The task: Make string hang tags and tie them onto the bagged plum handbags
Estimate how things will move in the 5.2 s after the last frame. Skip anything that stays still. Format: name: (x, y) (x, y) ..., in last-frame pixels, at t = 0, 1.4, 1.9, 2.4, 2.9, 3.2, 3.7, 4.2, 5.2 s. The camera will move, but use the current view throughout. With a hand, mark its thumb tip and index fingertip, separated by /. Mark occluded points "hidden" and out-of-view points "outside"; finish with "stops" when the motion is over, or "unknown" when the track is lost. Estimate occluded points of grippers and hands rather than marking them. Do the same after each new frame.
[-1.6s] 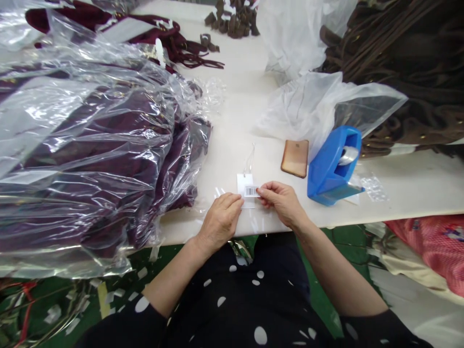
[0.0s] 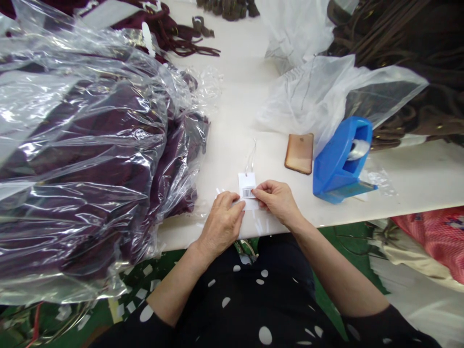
white hang tag with string: (248, 190) (248, 191) (247, 191) (250, 194) (295, 223) (358, 261) (433, 265) (388, 262) (300, 230)
barcode sticker: (248, 192) hidden hidden hidden hidden hidden hidden (373, 263) (296, 229)
left hand: (242, 211)/(248, 206) (242, 211)/(245, 211) (240, 210)/(244, 211) (240, 193)/(237, 176) (314, 191)/(319, 187) (341, 197)/(338, 203) (412, 233)/(390, 194) (378, 255)/(365, 244) (288, 210)/(315, 226)
right hand: (253, 190)/(256, 195) (256, 200)/(252, 193) (252, 144)/(258, 145) (256, 146)/(254, 152) (360, 202)/(359, 180) (372, 215)/(341, 205) (433, 216)/(406, 220) (455, 188)/(433, 189) (302, 203)/(302, 210)

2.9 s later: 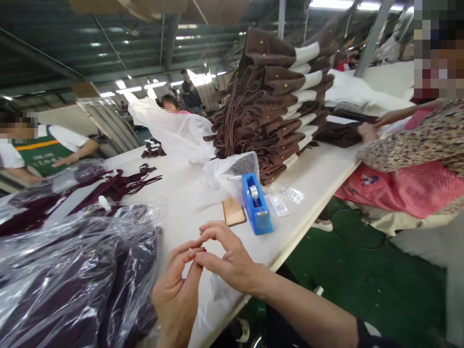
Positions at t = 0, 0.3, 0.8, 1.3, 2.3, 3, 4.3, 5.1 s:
white hang tag with string: (211, 283) (224, 290) (255, 263) (257, 273) (233, 282) (236, 286) (219, 302) (193, 345)
barcode sticker: hidden hidden hidden (258, 279) (233, 284) (236, 285) (218, 300) hidden
small clear plastic sleeve: hidden hidden hidden hidden hidden (284, 195) (238, 285) hidden
left hand: (200, 257)/(203, 253) (213, 251)/(214, 256) (245, 250)/(242, 229) (269, 267)/(273, 262) (225, 270)/(245, 270) (237, 275)/(240, 271) (217, 292)/(223, 276) (194, 330)/(202, 321)
right hand: (198, 258)/(199, 245) (216, 257)/(216, 256) (245, 236)/(248, 241) (243, 220)/(246, 220) (224, 260)/(232, 263) (279, 206)/(280, 207) (235, 287)/(236, 281) unknown

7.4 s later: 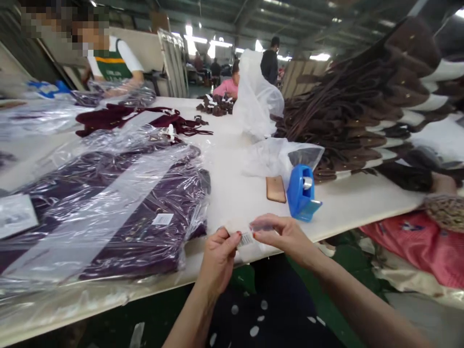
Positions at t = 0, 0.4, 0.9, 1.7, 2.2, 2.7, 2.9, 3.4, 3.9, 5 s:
white hang tag with string: (243, 238) (234, 215) (256, 196) (249, 193) (254, 224) (261, 249) (230, 220) (250, 200) (250, 208) (253, 231)
barcode sticker: (245, 238) (241, 219) (261, 198) (254, 196) (256, 225) (242, 224) (236, 224) (255, 201) (254, 209) (252, 229)
small clear plastic sleeve: (260, 228) (261, 224) (261, 226) (261, 232) (262, 214) (265, 227) (259, 231) (258, 230) (258, 227) (255, 233)
left hand: (242, 234)/(245, 226) (240, 214)/(238, 209) (257, 196)/(256, 193) (253, 193)/(249, 192) (253, 220)/(257, 214) (258, 254)/(271, 250) (232, 221)/(234, 216) (251, 201)/(252, 199) (250, 209)/(250, 208) (248, 212)/(246, 214)
right hand: (255, 236)/(252, 233) (263, 224)/(265, 226) (266, 227)/(266, 228) (264, 230)/(263, 231) (273, 220)/(270, 208) (264, 219)/(265, 222) (262, 227)/(264, 227) (261, 232)/(262, 232) (259, 230)/(260, 231) (254, 227)/(253, 231)

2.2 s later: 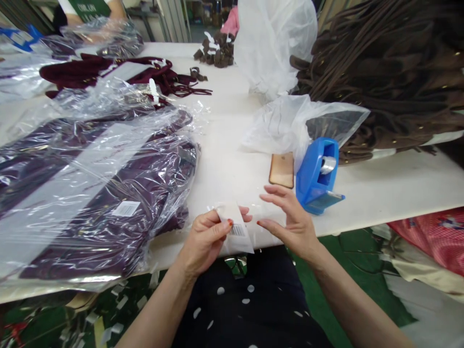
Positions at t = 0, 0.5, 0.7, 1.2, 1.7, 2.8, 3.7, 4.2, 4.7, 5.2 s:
white hang tag with string: (236, 228) (240, 262) (200, 222) (228, 198) (231, 206) (239, 230) (241, 230) (242, 233) (238, 233) (238, 236)
barcode sticker: (238, 230) (217, 228) (208, 228) (237, 201) (237, 208) (237, 228) (240, 232) (242, 232) (238, 234) (237, 236)
small clear plastic sleeve: (250, 215) (254, 227) (246, 232) (246, 230) (246, 225) (241, 234) (242, 234) (244, 235) (241, 235) (241, 238)
left hand: (235, 223)/(244, 213) (236, 268)/(253, 266) (202, 224)/(207, 216) (231, 199)/(232, 196) (231, 207)/(232, 206) (234, 206)/(231, 207) (231, 208)/(233, 208) (238, 219)/(234, 217) (236, 219)/(234, 221) (239, 221)/(238, 216)
right hand: (266, 221)/(265, 204) (255, 218)/(256, 220) (249, 228)/(254, 227) (247, 233)/(251, 232) (246, 231)/(249, 230) (240, 226)/(240, 228) (240, 219)/(240, 219) (241, 217)/(243, 220) stops

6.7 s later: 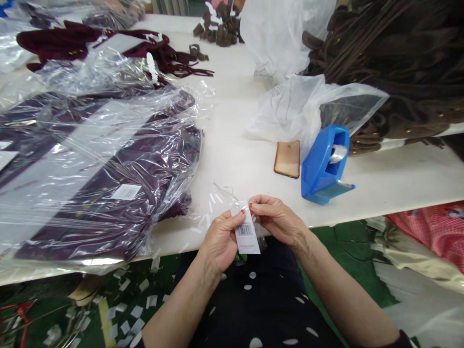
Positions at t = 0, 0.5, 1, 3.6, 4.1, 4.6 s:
white hang tag with string: (245, 229) (248, 240) (248, 244) (92, 166) (258, 224) (260, 222)
barcode sticker: (245, 229) (248, 242) (248, 246) hidden (259, 221) (260, 220)
small clear plastic sleeve: (246, 231) (250, 242) (249, 246) (96, 170) (258, 226) (260, 224)
piece of clear tape: hidden hidden hidden hidden (342, 168) (329, 195)
left hand: (249, 213)/(251, 209) (256, 224)/(259, 219) (259, 231)/(257, 229) (103, 153)/(90, 138) (266, 213)/(264, 210) (268, 214)/(269, 207)
right hand: (251, 208)/(251, 208) (253, 218)/(253, 218) (255, 224)/(255, 222) unknown

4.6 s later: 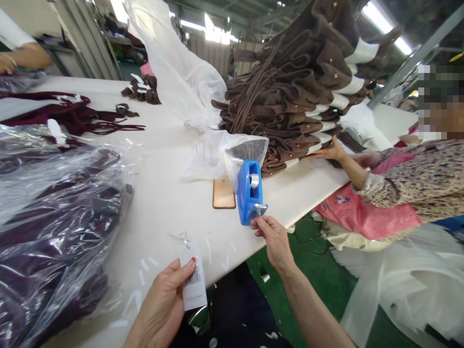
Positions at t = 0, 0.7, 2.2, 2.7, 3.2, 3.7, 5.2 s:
white hang tag with string: (193, 278) (195, 314) (194, 332) (192, 325) (193, 316) (187, 337) outside
barcode sticker: (193, 276) (196, 320) (191, 342) (191, 334) hidden hidden outside
small clear plastic sleeve: (194, 280) (195, 315) (194, 334) (192, 327) (193, 317) (187, 339) outside
piece of clear tape: (254, 220) (209, 283) (202, 292) (199, 289) hidden hidden hidden
left hand: (201, 265)/(202, 255) (210, 299)/(212, 297) (204, 328)/(209, 319) (203, 314)/(210, 306) (198, 306)/(201, 306) (193, 329)/(196, 310) (93, 309)/(100, 301)
right hand: (259, 219)/(255, 223) (216, 291)/(225, 296) (213, 298)/(212, 295) (199, 301)/(196, 291) (215, 289)/(211, 281) (193, 343)/outside outside/(156, 342)

